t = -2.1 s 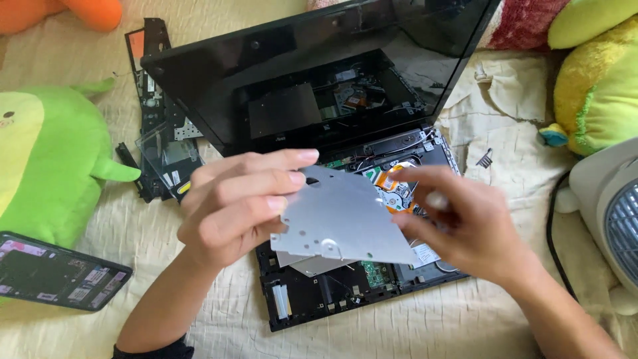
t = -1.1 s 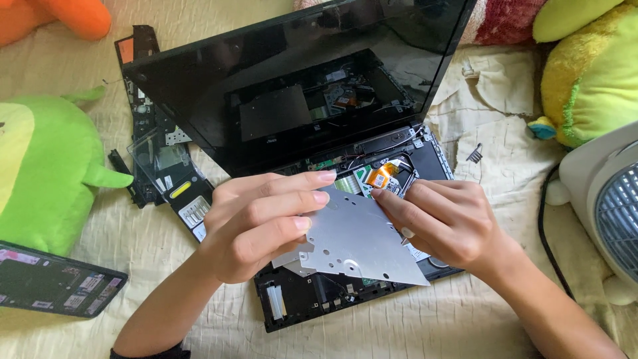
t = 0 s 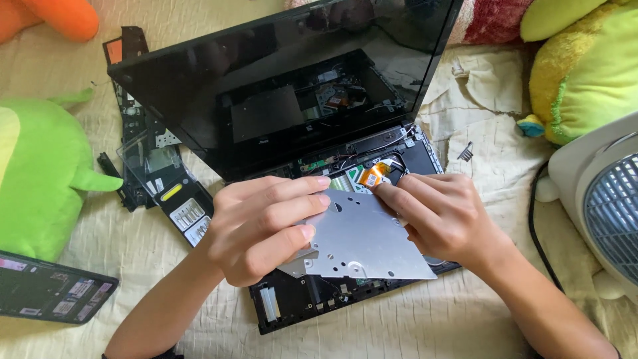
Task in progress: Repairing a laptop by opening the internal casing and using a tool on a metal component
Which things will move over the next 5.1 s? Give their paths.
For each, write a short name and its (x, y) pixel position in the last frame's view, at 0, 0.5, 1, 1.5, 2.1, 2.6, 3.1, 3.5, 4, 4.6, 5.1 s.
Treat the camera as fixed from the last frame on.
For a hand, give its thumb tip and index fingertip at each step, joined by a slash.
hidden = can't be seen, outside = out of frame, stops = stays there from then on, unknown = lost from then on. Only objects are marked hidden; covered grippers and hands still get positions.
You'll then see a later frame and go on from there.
perforated silver metal plate: (359, 233) (364, 223) (379, 177) (358, 184) (352, 200) (350, 202) (346, 213) (349, 216) (354, 203) (346, 194) (352, 195)
white precision screwdriver: hidden (448, 179) (496, 186) (456, 252) (450, 257) (445, 261) (441, 257) (439, 209) (449, 204) (460, 183) (460, 200)
left hand: (305, 235)/(305, 231) (323, 208)/(300, 215) (294, 136)/(316, 141) (333, 180)/(351, 164) (335, 202)/(344, 187) (334, 200)/(339, 188) (328, 211)/(331, 194) (331, 204)/(333, 204) (330, 188)/(336, 196) (352, 212)/(346, 206) (365, 226)/(358, 222)
right hand: (402, 207)/(378, 188) (407, 187)/(406, 188) (439, 154)/(442, 155) (423, 188)/(420, 187) (416, 206)/(420, 206) (411, 202)/(419, 205) (412, 200)/(415, 200) (392, 192)/(396, 191) (410, 215)/(406, 226) (421, 189)/(416, 168) (428, 185)/(419, 193)

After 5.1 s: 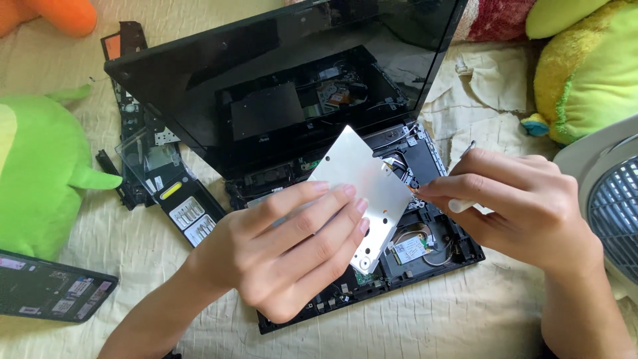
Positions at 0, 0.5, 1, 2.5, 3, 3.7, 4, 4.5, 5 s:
perforated silver metal plate: (355, 197) (358, 202) (353, 199) (344, 198) (346, 198) (355, 195) (375, 191) (368, 190) (372, 200)
white precision screwdriver: (465, 201) (457, 210) (449, 214) (439, 224) (440, 224) (463, 189) (464, 199) (487, 204) (492, 222)
left hand: (368, 229)/(361, 225) (362, 236)/(360, 227) (356, 232)/(356, 222) (349, 216)/(350, 211) (351, 218)/(349, 213) (348, 210)/(350, 200) (353, 207)/(347, 190) (341, 205)/(335, 190) (346, 214)/(344, 193)
right hand: (432, 186)/(423, 194) (439, 187)/(422, 188) (442, 199)/(419, 190) (423, 215)/(409, 195) (423, 217)/(411, 195) (425, 169)/(426, 158) (421, 176)/(427, 152) (425, 187)/(451, 152) (448, 180)/(458, 161)

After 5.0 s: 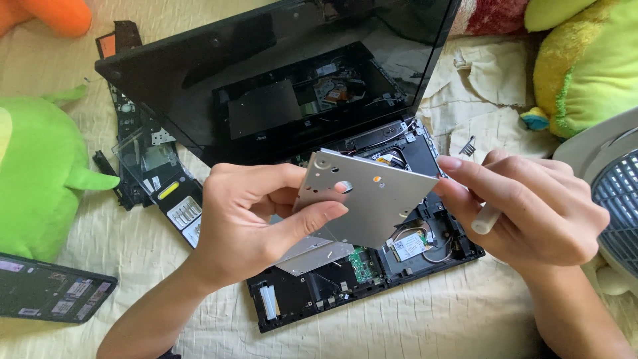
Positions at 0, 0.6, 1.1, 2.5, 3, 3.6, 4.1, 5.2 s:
perforated silver metal plate: (366, 197) (372, 207) (372, 207) (374, 218) (373, 217) (372, 215) (370, 212) (370, 209)
white precision screwdriver: (487, 217) (478, 234) (484, 241) (492, 255) (489, 252) (488, 250) (485, 246) (493, 240)
left hand: (339, 212)/(337, 190) (346, 222)/(346, 195) (345, 225)/(345, 198) (348, 234)/(346, 205) (347, 231)/(349, 206) (348, 230)/(349, 205) (341, 226)/(344, 203) (345, 223)/(342, 205)
right hand: (442, 176)/(452, 157) (468, 177)/(442, 182) (457, 182)/(442, 183) (467, 187)/(449, 190) (460, 189)/(445, 189) (460, 196)/(444, 188) (459, 192)/(442, 185) (469, 182)/(452, 179)

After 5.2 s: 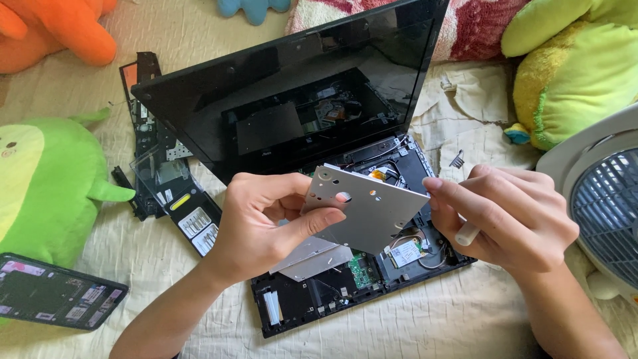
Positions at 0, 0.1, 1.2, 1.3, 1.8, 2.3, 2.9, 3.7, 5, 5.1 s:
perforated silver metal plate: (363, 207) (363, 207) (365, 210) (366, 210) (358, 205) outside (152, 90) (254, 65) (273, 101) (276, 102)
white precision screwdriver: (469, 231) (467, 231) (462, 234) (463, 236) (458, 221) hidden hidden (409, 63) (359, 91) (357, 88)
left hand: (342, 220)/(339, 205) (342, 221)/(339, 206) (345, 221)/(344, 202) (344, 221)/(343, 202) (336, 214)/(335, 198) outside (132, 90)/(130, 77) (183, 67)/(221, 84) (266, 137)/(262, 68) (273, 144)/(255, 68)
right hand: (446, 182)/(433, 180) (447, 181)/(432, 180) (444, 187)/(428, 182) (442, 189)/(426, 185) (431, 188)/(424, 169) (353, 220)/(332, 198) (341, 225)/(341, 222) (415, 46)/(434, 56) (329, 57)/(362, 32) (327, 61)/(357, 31)

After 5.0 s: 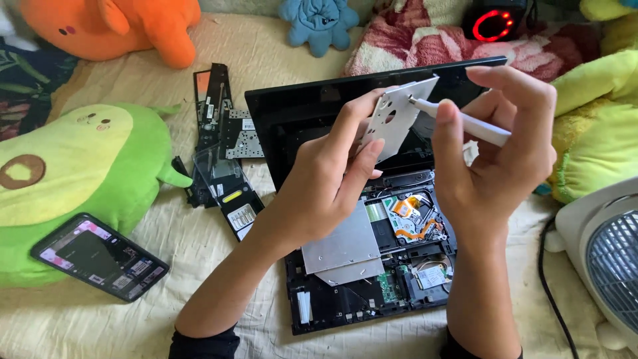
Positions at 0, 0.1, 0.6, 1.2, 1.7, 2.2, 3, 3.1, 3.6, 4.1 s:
perforated silver metal plate: (392, 120) (394, 121) (374, 117) (377, 115) (387, 116) (395, 118) (386, 112) (388, 114) (396, 119) (394, 121)
white precision screwdriver: (465, 123) (463, 121) (434, 112) (453, 115) (455, 119) (466, 120) (466, 137) (456, 140) (447, 133) (444, 131)
left hand: (380, 146)/(388, 95) (385, 151)/(383, 94) (367, 132)/(356, 76) (363, 131)/(366, 98) (371, 136)/(377, 113) (377, 140)/(383, 118) (367, 129)/(375, 110) (368, 131)/(377, 111) (378, 143)/(385, 117) (377, 144)/(383, 118)
right hand: (448, 96)/(476, 83) (448, 99)/(470, 82) (435, 92)/(435, 86) (446, 96)/(452, 93) (452, 101)/(455, 100) (461, 97)/(479, 85) (468, 120)/(471, 106) (455, 128)/(463, 117) (434, 117)/(454, 106) (428, 115)/(444, 101)

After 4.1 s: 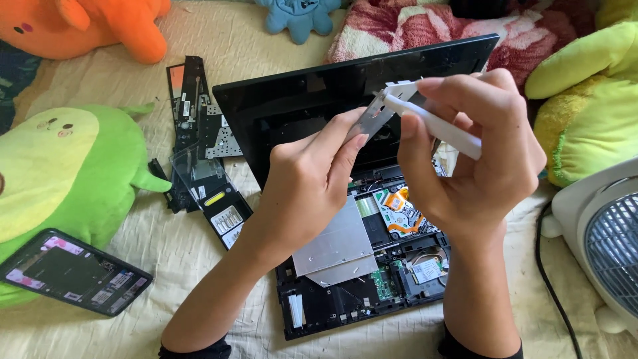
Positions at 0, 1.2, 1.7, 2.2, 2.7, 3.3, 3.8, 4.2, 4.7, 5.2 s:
perforated silver metal plate: (377, 114) (366, 108) (370, 105) (371, 109) (363, 104) (362, 106) (369, 108) stops
left hand: (359, 140)/(364, 111) (346, 128)/(355, 105) (353, 131)/(361, 105) (354, 131)/(363, 108) (347, 126)/(353, 106) (341, 125)/(350, 102) (353, 131)/(360, 107) stops
right hand: (413, 107)/(430, 90) (412, 112)/(420, 90) (421, 100)/(427, 91) (415, 104)/(431, 89) (406, 113)/(408, 88) (434, 118)/(423, 102) (426, 115)/(417, 99) (408, 108)/(410, 101) (421, 107)/(410, 96) (405, 109)/(405, 100)

